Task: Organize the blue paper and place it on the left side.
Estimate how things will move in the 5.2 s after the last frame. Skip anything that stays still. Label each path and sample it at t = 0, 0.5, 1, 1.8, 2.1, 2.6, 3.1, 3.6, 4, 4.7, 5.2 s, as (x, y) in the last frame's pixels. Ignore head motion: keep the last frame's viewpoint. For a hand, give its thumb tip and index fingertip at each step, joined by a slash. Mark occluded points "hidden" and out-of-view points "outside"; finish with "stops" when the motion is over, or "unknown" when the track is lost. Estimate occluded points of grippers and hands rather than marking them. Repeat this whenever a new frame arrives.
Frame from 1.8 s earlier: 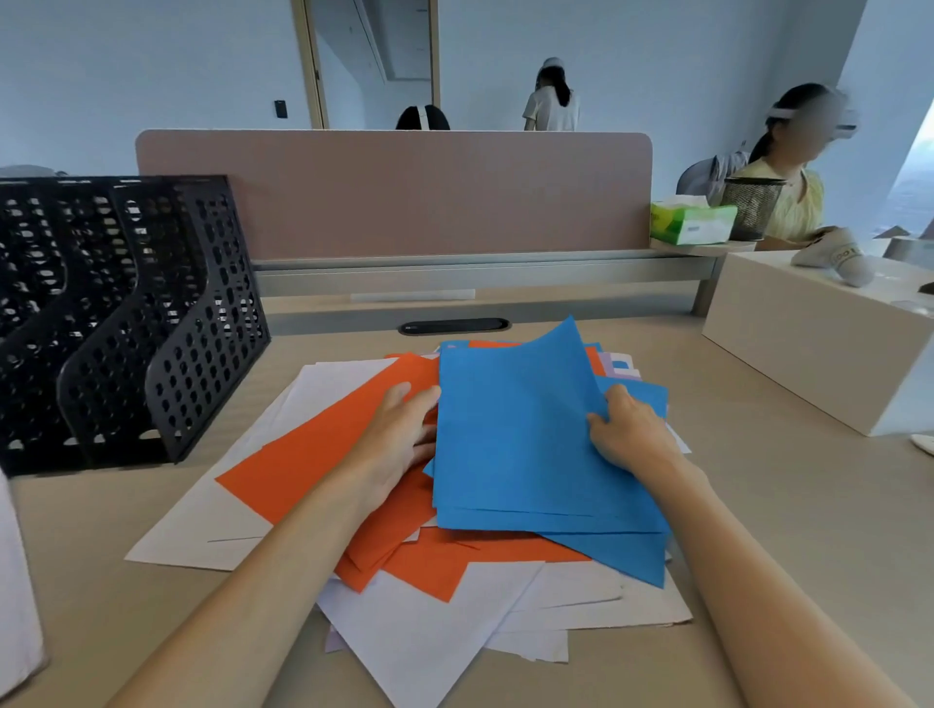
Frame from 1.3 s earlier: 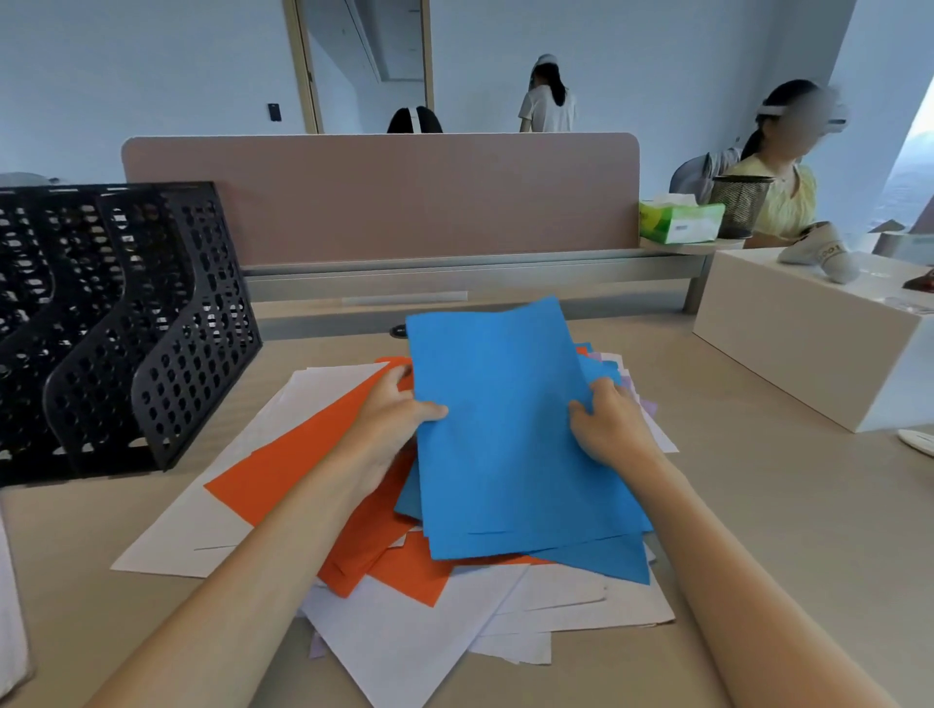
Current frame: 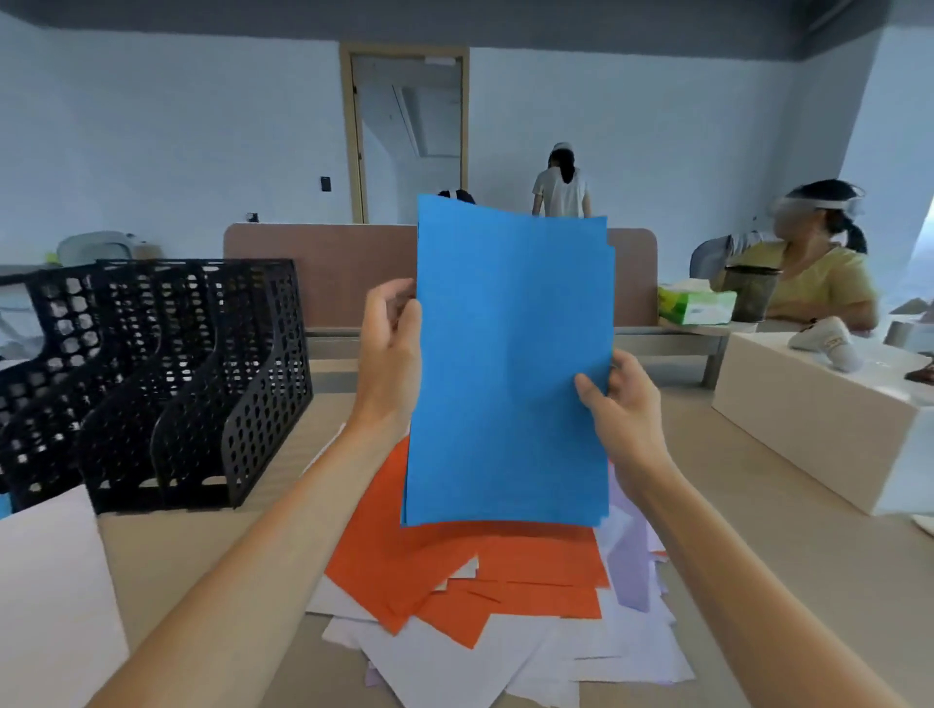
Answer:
stack of blue paper: (511, 368) (486, 378) outside outside outside outside outside outside outside outside outside
stack of white paper: (51, 606) (51, 606) (36, 577) (15, 538) (116, 473) (94, 482) (120, 493) (135, 489) (85, 541) (39, 617) (32, 617)
left hand: (414, 299)/(422, 286) (405, 382)/(414, 390) outside outside outside outside outside outside outside outside (249, 515)/(252, 474)
right hand: (579, 377)/(587, 350) (552, 425)/(550, 409) (38, 584)/(20, 548) outside (55, 483)/(75, 522) (11, 502)/(41, 529) (42, 516)/(63, 546) (56, 515)/(77, 551) outside outside (345, 509)/(348, 501)

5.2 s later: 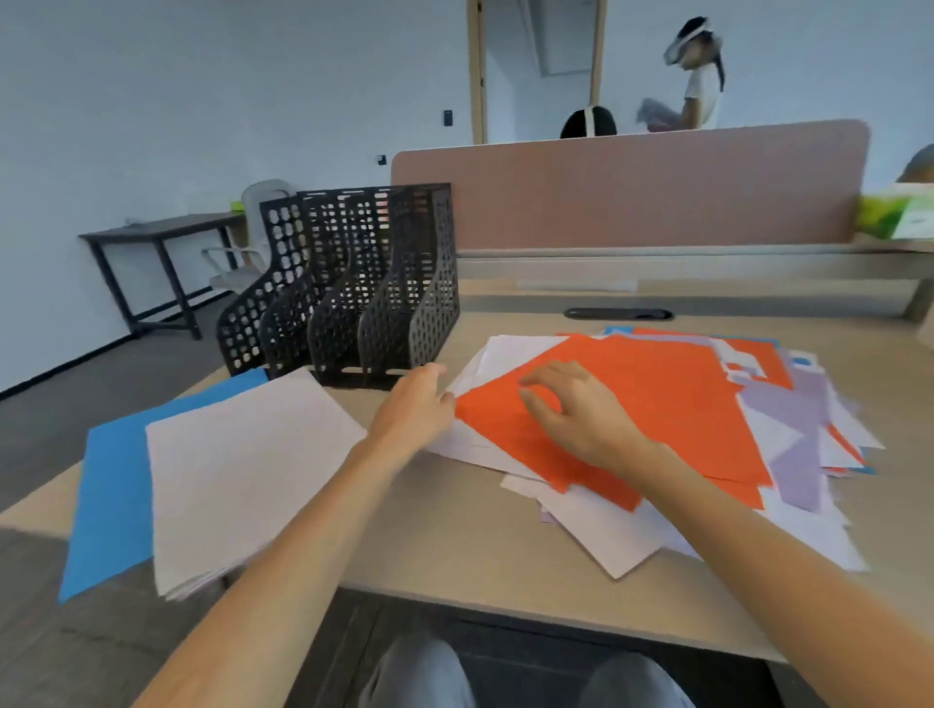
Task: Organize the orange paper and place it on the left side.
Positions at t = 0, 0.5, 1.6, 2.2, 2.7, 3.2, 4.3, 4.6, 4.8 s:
stack of orange paper: (628, 401) (615, 396) (617, 412) (651, 408) (670, 357) (678, 265) (365, 444) (355, 460) (353, 462)
left hand: (444, 391)/(442, 362) (589, 388)/(548, 360) (589, 397)/(539, 354) (607, 348)/(592, 316) (604, 282)/(581, 253) (594, 238)/(599, 205) (251, 427)/(259, 407) (225, 459)/(221, 446) (235, 447)/(228, 435)
right hand: (526, 390)/(522, 389) (695, 395)/(706, 400) (676, 399)/(695, 379) (709, 348)/(722, 356) (746, 287)/(741, 276) (773, 246)/(781, 214) (394, 419)/(398, 385) (376, 426)/(395, 389) (383, 402)/(398, 369)

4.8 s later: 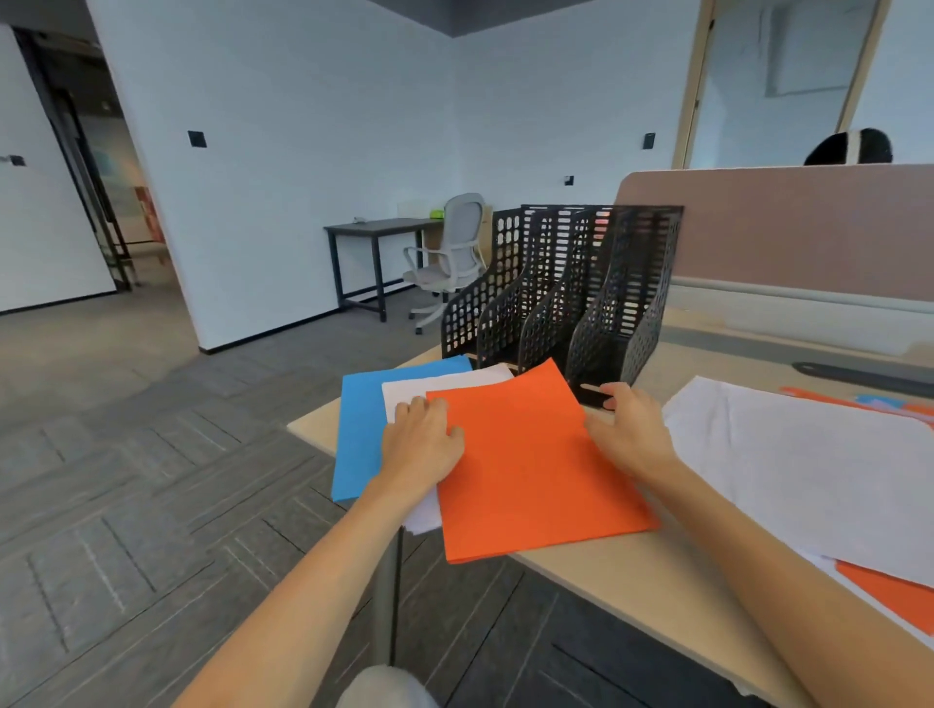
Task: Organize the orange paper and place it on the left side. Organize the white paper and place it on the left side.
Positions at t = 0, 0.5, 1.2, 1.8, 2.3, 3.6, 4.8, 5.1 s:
stack of orange paper: (525, 464) (488, 448) stops
stack of white paper: (810, 474) (810, 474) (887, 502) outside (904, 527) (911, 500) (876, 510) (886, 479)
left hand: (454, 421)/(446, 409) (707, 428)/(707, 416) (790, 427)/(754, 402) (766, 437)/(709, 406) (806, 449)/(781, 423) (741, 448)/(714, 412) (740, 424)/(743, 415) (755, 419)/(732, 401)
right hand: (585, 415)/(601, 386) (811, 433)/(817, 410) outside outside outside outside outside outside

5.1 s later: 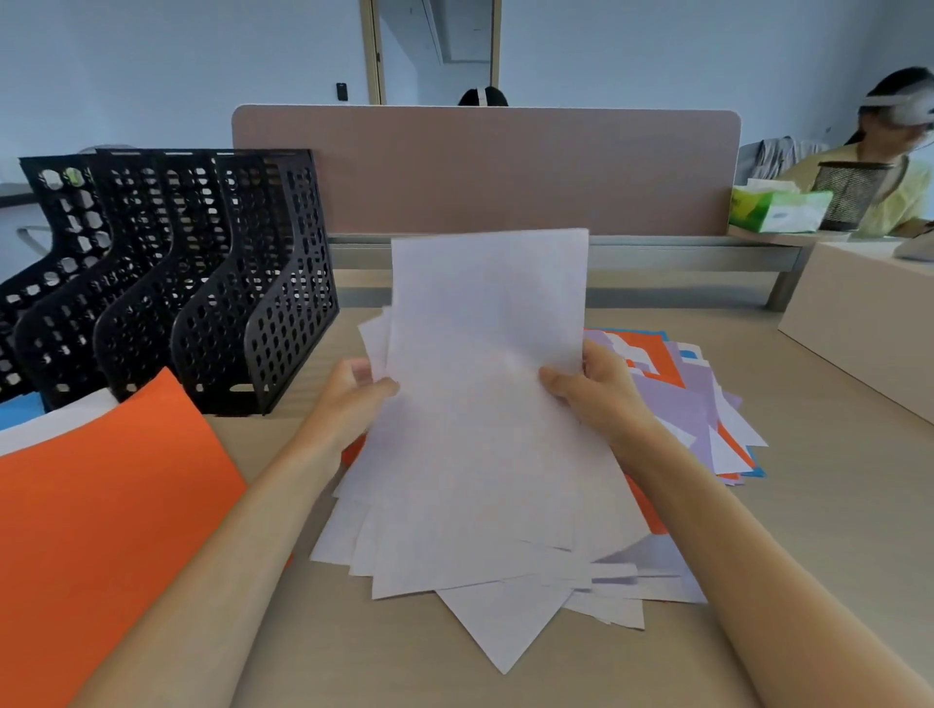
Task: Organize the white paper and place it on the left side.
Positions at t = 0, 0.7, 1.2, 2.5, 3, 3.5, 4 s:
stack of orange paper: (95, 518) (95, 518) (95, 518) (186, 484) (244, 379) (197, 386) (181, 424)
stack of white paper: (482, 416) (511, 280) (511, 290) outside outside (34, 540) (51, 560)
left hand: (395, 380)/(378, 365) (436, 287)/(425, 287) (412, 270)/(421, 278) outside outside outside outside
right hand: (547, 373)/(537, 358) (574, 298)/(601, 269) (594, 304)/(611, 287) outside (227, 424)/(215, 465) (191, 433)/(169, 436) (165, 479)/(133, 473)

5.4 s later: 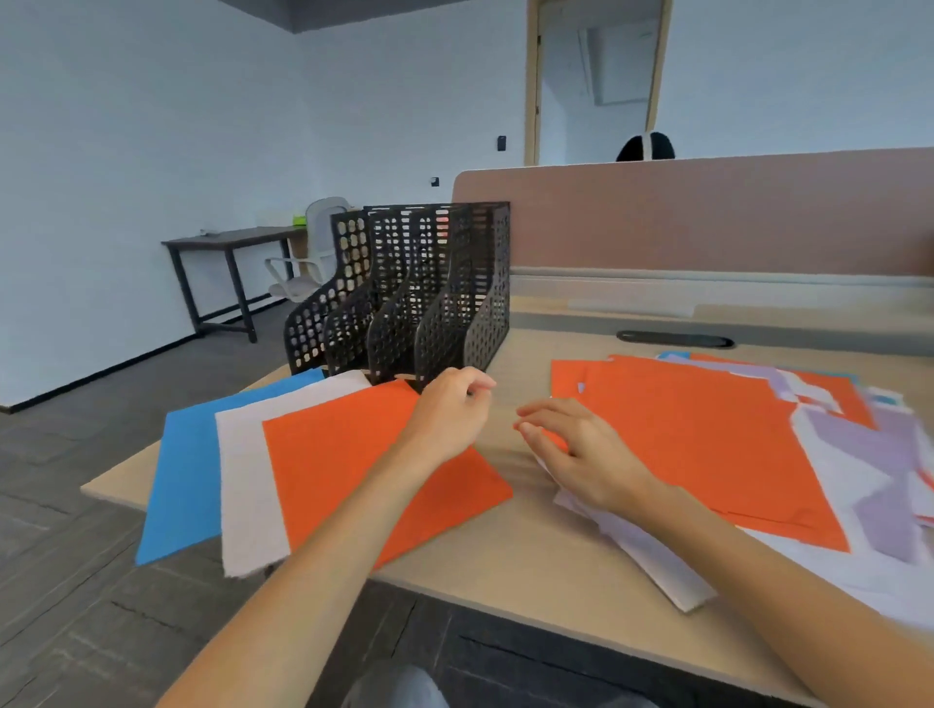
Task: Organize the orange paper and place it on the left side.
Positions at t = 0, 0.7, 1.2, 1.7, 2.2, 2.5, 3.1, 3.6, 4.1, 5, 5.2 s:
stack of orange paper: (700, 438) (692, 444) (721, 444) (738, 411) (750, 415) (756, 449) (737, 455) (732, 432) (793, 259) (655, 313) (502, 370)
left hand: (480, 389)/(494, 385) (636, 398)/(620, 374) (615, 386)/(617, 382) (632, 399)/(619, 382) (641, 375)/(649, 399) (629, 394)/(636, 389) (635, 411)/(596, 377) (641, 385)/(637, 390) (686, 253)/(702, 220) (569, 315)/(574, 321) (424, 350)/(432, 371)
right hand: (525, 427)/(517, 433) (724, 434)/(751, 409) (779, 437)/(827, 388) (825, 394)/(825, 387) (824, 398)/(823, 393) (831, 426)/(824, 416) (804, 423)/(795, 410) (802, 414)/(794, 401) (858, 280)/(871, 260) (738, 345)/(739, 334) (572, 376)/(560, 372)

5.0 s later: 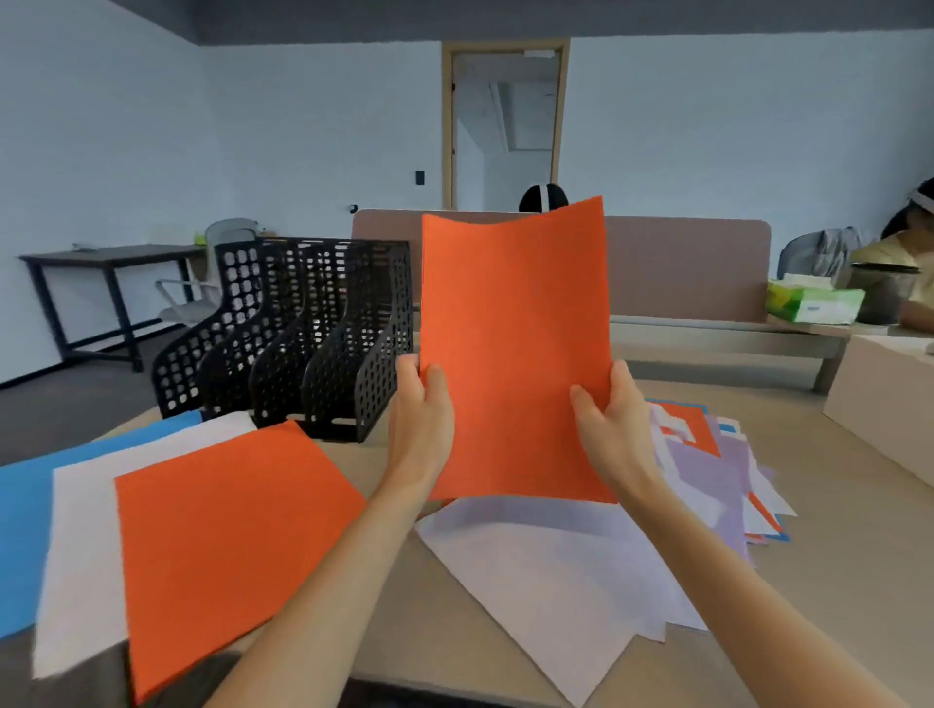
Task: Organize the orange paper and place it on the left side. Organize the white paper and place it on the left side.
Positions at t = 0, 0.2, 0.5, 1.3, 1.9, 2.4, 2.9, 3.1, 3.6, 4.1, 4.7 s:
stack of orange paper: (517, 358) (377, 414) (260, 533) (250, 529) (250, 529) (250, 529) (250, 529) (250, 529) (250, 529) (250, 529) (294, 507)
stack of white paper: (562, 577) (562, 577) (562, 577) (562, 577) (565, 530) (563, 517) (575, 493) (586, 442) (603, 364) (278, 433) outside
left hand: (431, 363)/(437, 369) (278, 403)/(289, 424) (127, 533)/(140, 527) (257, 488)/(240, 464) (564, 490)/(537, 452) (518, 449)/(485, 402) (537, 429)/(524, 410) (515, 385)/(506, 375) (521, 386)/(512, 373) (273, 406)/(284, 390) outside
right hand: (581, 389)/(581, 379) (437, 423)/(426, 419) (297, 506)/(308, 489) (371, 456)/(371, 441) (590, 475)/(600, 451) (589, 476)/(592, 446) (600, 452)/(637, 403) (628, 410)/(642, 406) (630, 420)/(640, 402) (412, 405)/(404, 385) outside/(136, 595)

